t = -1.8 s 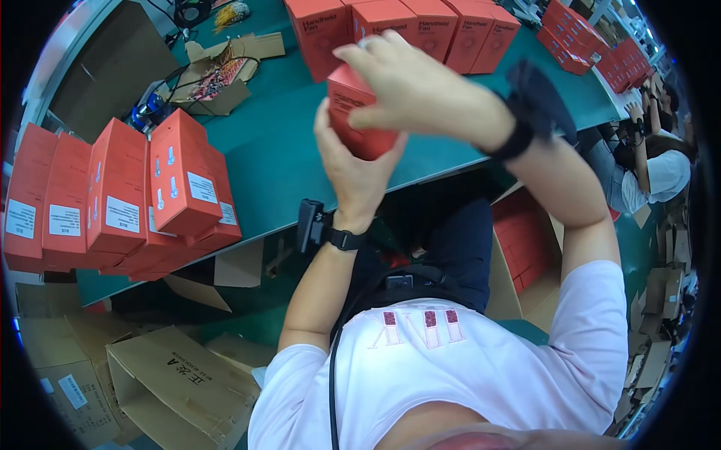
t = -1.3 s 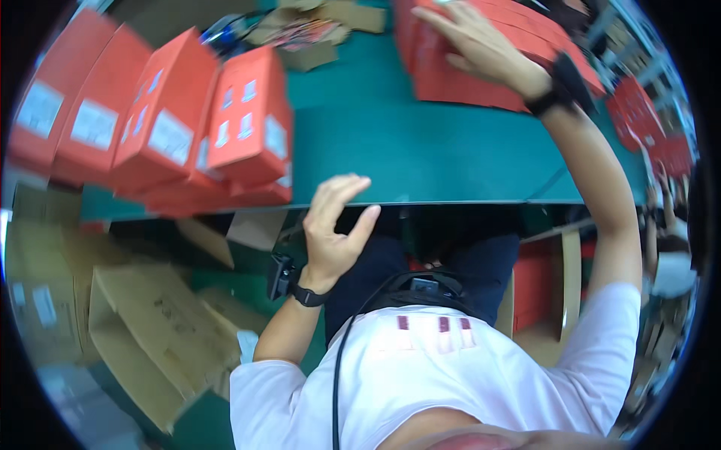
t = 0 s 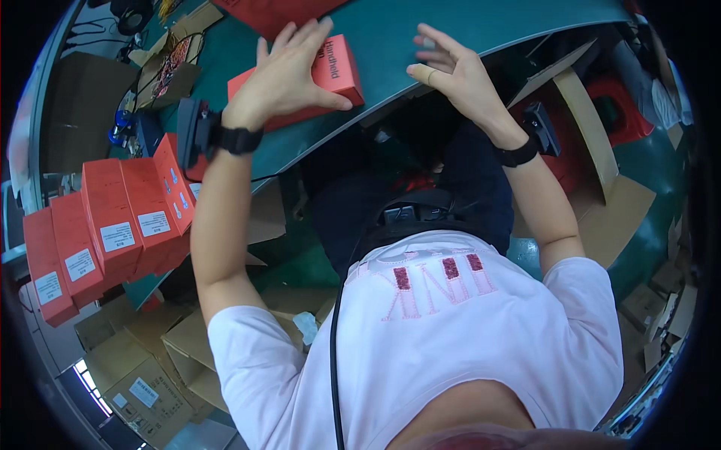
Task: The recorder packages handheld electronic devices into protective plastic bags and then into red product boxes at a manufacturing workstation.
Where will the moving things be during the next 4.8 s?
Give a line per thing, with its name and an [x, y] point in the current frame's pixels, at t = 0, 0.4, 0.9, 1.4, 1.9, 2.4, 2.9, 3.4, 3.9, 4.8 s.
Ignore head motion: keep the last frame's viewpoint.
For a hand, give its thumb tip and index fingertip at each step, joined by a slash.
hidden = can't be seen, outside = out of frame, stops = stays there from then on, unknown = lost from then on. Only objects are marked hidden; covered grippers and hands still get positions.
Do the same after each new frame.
red Handheld Fan box: [299, 82] [319, 103] [319, 107] [305, 99] [305, 97] [289, 98] [253, 120] stops
handheld fan in white bag: hidden hidden hidden hidden [352, 65] [362, 50] [310, 20] [266, 46] [270, 71] [276, 75]
clear plastic tray: hidden hidden hidden hidden [362, 55] [377, 47] [379, 42] stops
left hand: [337, 92]/[316, 9] [365, 124]/[360, 55] [358, 126]/[352, 58] [335, 133]/[316, 53] [338, 119]/[314, 46] [369, 72]/[328, 24] [346, 36]/outside [173, 51]/outside [173, 64]/[207, 31] [154, 67]/[176, 41]
right hand: [409, 70]/[417, 21] [372, 96]/[368, 63] [402, 77]/[384, 43] [391, 110]/[358, 99] [378, 44]/[373, 42] [378, 19]/[382, 12] [293, 8]/outside [352, 74]/[349, 38] [371, 112]/[358, 99] [373, 61]/[338, 95]

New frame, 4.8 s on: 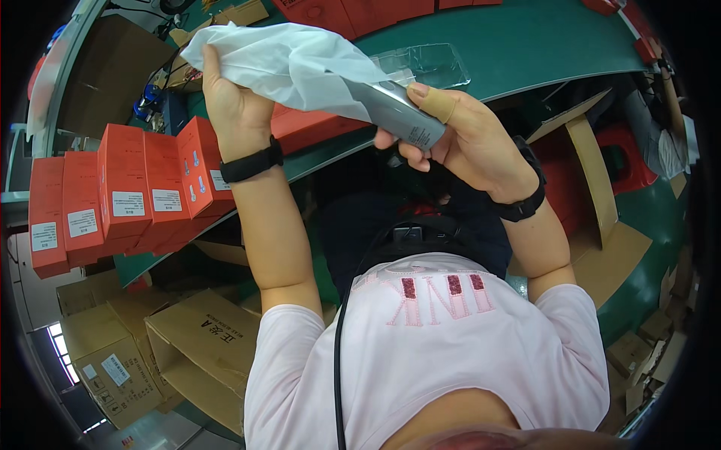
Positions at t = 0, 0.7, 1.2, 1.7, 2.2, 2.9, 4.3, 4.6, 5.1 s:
red Handheld Fan box: [310, 127] [310, 127] [310, 127] [310, 127] [310, 127] [310, 127] [309, 106] [306, 101] [360, 54]
handheld fan in white bag: [321, 81] [335, 73] [346, 73] [351, 30] [366, 39] [441, 211] [412, 72] [398, 68] [344, 8]
clear plastic tray: [419, 67] [419, 67] [419, 67] [419, 67] [419, 67] [419, 67] [419, 72] [406, 66] outside
left hand: [203, 45]/[227, 27] [277, 34]/[306, 20] [274, 28]/[306, 14] [410, 65]/[393, 40] [330, 25]/[365, 12] [387, 192]/[394, 178] [382, 116]/[384, 69] [346, 122]/[323, 59] [392, 52]/outside
right hand: [415, 86]/[376, 111] [394, 100]/[373, 100] [404, 108]/[377, 91] [403, 97]/[402, 54] [401, 128]/[453, 30] [448, 187]/[407, 168] [456, 107]/[456, 43] [443, 87]/[431, 43] [426, 24]/outside

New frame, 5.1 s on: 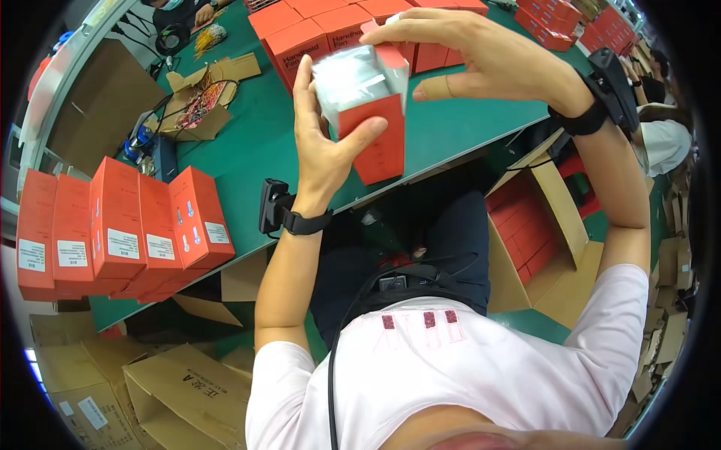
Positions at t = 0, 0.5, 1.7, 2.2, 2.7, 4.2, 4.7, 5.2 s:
red Handheld Fan box: [370, 124] [381, 128] [481, 53] [468, 56] stops
red Handheld Fan box: [36, 234] [36, 234] [36, 234] [36, 234] [37, 226] [332, 175] [331, 184] [338, 193]
left hand: [386, 120]/[308, 59] [388, 103]/[369, 82] [370, 188]/[357, 153] [240, 258]/[171, 247] [43, 238]/[18, 266] [367, 190]/[370, 133] [364, 206]/[389, 153] [365, 217]/[383, 160]
right hand: [419, 98]/[367, 34] [394, 110]/[378, 52] [481, 50]/[458, 5] [409, 25]/outside [269, 197]/[163, 116] [378, 166]/[370, 143] [384, 192]/[378, 150] [381, 194]/[380, 157]

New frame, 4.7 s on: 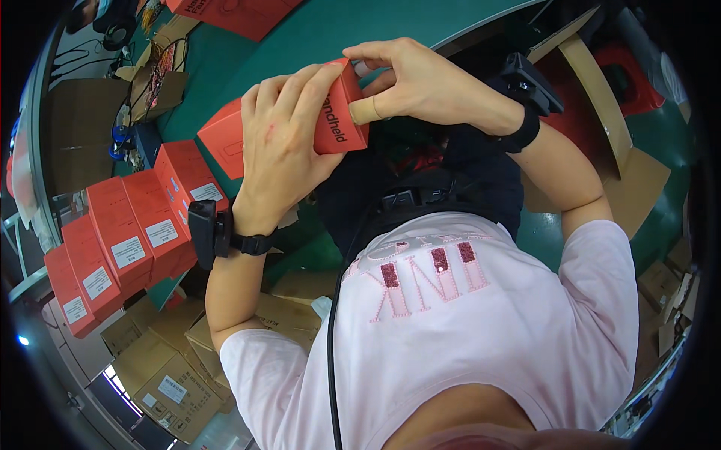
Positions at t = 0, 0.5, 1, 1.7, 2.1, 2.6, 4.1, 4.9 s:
red Handheld Fan box: [287, 121] [300, 128] [306, 131] [282, 118] [303, 118] [256, 123] [211, 165] [211, 165]
handheld fan in white bag: hidden hidden hidden hidden hidden [329, 67] [258, 88] [291, 100]
clear plastic tray: hidden hidden hidden hidden [341, 86] [324, 58] stops
left hand: [338, 133]/[341, 66] [342, 146]/[337, 77] [347, 150]/[350, 84] [344, 134]/[308, 57] [367, 139]/[328, 54] [318, 121]/[280, 51] [162, 99]/[195, 55] [183, 86]/[201, 52]
right hand: [353, 115]/[342, 58] [352, 116]/[349, 65] [375, 114]/[353, 79] [394, 104]/[349, 101] [386, 79]/[360, 58] [365, 20]/[353, 8] [309, 133]/[298, 99] [349, 129]/[327, 122]

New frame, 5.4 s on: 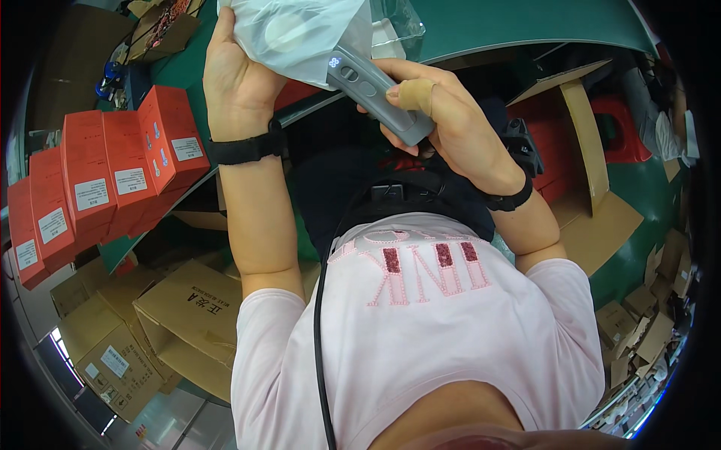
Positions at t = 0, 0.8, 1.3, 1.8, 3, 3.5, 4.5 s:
red Handheld Fan box: [295, 92] [295, 92] [295, 92] [295, 92] [313, 8] outside outside
handheld fan in white bag: [329, 56] outside [305, 13] [415, 46] outside outside hidden
clear plastic tray: [397, 25] [397, 25] [397, 25] hidden outside outside hidden
left hand: [218, 10]/outside outside [365, 59]/[373, 12] [356, 95]/outside [378, 32]/outside outside [388, 9]/outside
right hand: [398, 94]/[354, 80] [383, 85]/outside [427, 118]/[401, 73] [456, 81]/[408, 18] outside outside outside

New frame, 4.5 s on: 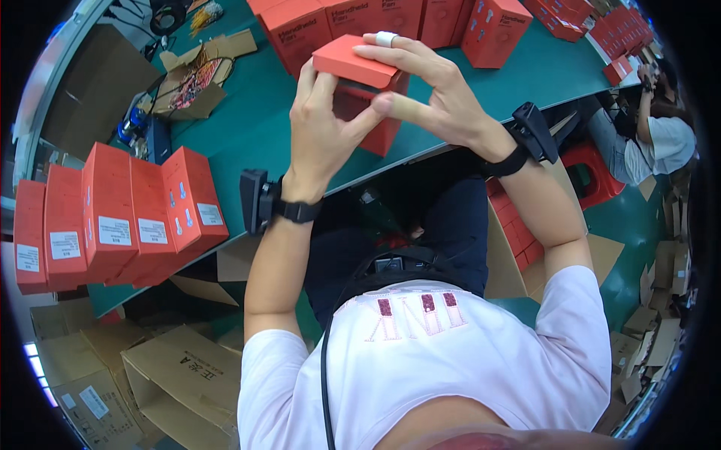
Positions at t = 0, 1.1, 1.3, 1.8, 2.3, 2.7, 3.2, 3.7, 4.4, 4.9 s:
red Handheld Fan box: [363, 96] [474, 35] [474, 36] [474, 36] hidden hidden hidden hidden hidden hidden
red Handheld Fan box: [30, 236] [30, 236] [30, 236] [16, 188] [310, 133] [309, 136] [308, 173] [305, 161] [306, 159] [278, 154]
left hand: [392, 112]/[355, 60] [240, 228]/[197, 210] unknown
right hand: [376, 93]/[361, 46] [494, 34]/outside [489, 16]/outside [408, 95]/outside [382, 170]/[397, 113] [384, 171]/[389, 132] [367, 179]/[360, 144] [401, 141]/[388, 105] [366, 156]/[351, 143] [381, 113]/[381, 99]

